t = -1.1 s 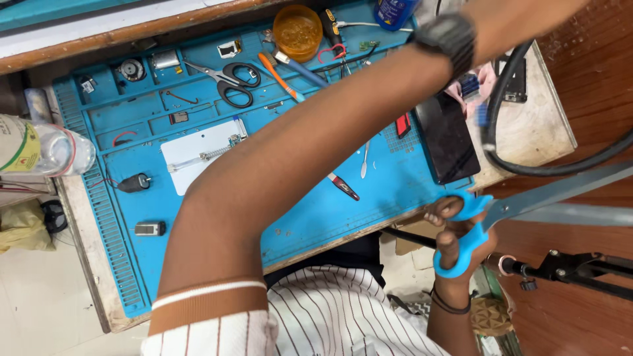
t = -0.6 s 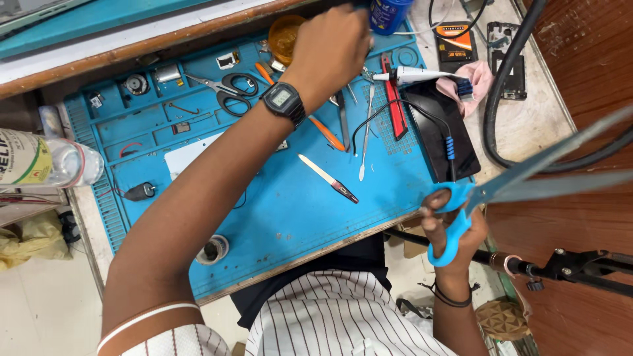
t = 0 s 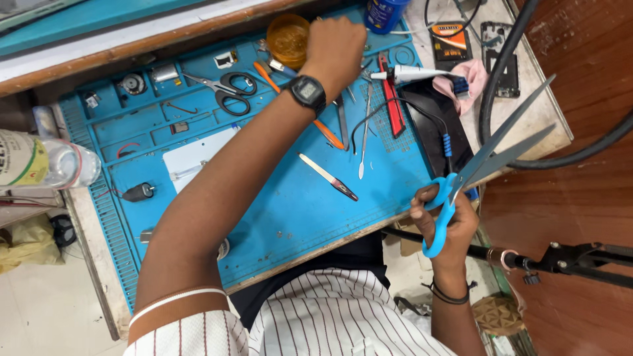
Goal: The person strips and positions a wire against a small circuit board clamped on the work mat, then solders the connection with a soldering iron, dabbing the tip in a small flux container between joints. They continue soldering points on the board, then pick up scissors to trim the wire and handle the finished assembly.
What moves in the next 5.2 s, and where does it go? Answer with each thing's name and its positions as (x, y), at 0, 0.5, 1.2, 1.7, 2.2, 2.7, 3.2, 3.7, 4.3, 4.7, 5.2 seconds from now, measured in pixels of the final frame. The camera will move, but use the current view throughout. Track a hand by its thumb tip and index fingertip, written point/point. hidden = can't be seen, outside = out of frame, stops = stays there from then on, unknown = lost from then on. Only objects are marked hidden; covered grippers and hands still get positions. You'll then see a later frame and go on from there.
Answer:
large blue-handled scissors: (458, 184) (451, 173) (396, 152) (364, 163) (364, 166) (366, 167) (359, 186) (351, 181) (352, 183) (356, 188) (360, 183)
short black wire piece: hidden hidden (356, 82) (322, 130) (322, 144) (322, 156) (322, 168) hidden hidden hidden (310, 191)
left hand: (370, 48)/(366, 30) (359, 57)/(364, 52) (354, 95)/(353, 95) (322, 155)/(315, 134) (325, 167)/(329, 158) (326, 168)/(327, 153) (319, 180)/(322, 166) (305, 173)/(310, 159) (322, 192)/(315, 176) (317, 203)/(308, 187) (325, 194)/(289, 204)
right hand: (410, 207)/(425, 198) (405, 201)/(420, 191) (367, 187)/(386, 178) (336, 202)/(375, 193) (330, 190)/(366, 177) (343, 185)/(367, 184) (332, 237)/(356, 196) (322, 233)/(348, 181) (321, 217)/(356, 195) (331, 205)/(366, 202) (357, 192)/(370, 195)

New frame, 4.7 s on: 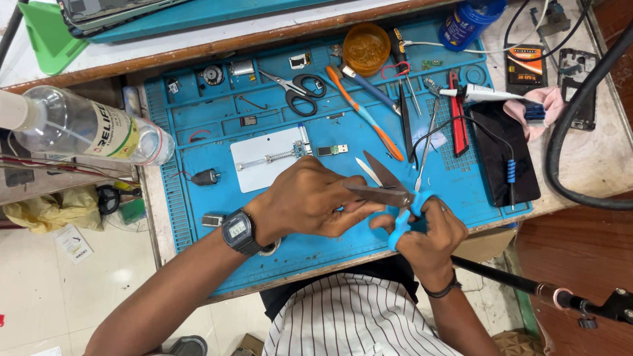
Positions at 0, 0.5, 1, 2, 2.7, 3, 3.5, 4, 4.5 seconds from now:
large blue-handled scissors: (408, 201) (412, 196) (428, 195) (482, 171) (452, 131) (446, 127) (441, 126) stops
short black wire piece: hidden (368, 198) (369, 176) (399, 203) (398, 202) (400, 207) (402, 219) (403, 223) (405, 228)
left hand: (374, 211)/(366, 193) (383, 203)/(345, 208) (382, 190)/(346, 190) (384, 209)/(376, 197) (386, 212)/(381, 196) (387, 216)/(381, 196) (382, 222)/(383, 204) (386, 233)/(384, 214) (375, 236)/(388, 210)
right hand: (376, 213)/(414, 216) (404, 204)/(418, 209) (383, 226)/(417, 200) (464, 217)/(479, 208) (443, 176)/(471, 157) (457, 164)/(461, 152) (408, 218)/(422, 206) (401, 229)/(413, 223) (401, 236)/(405, 220)

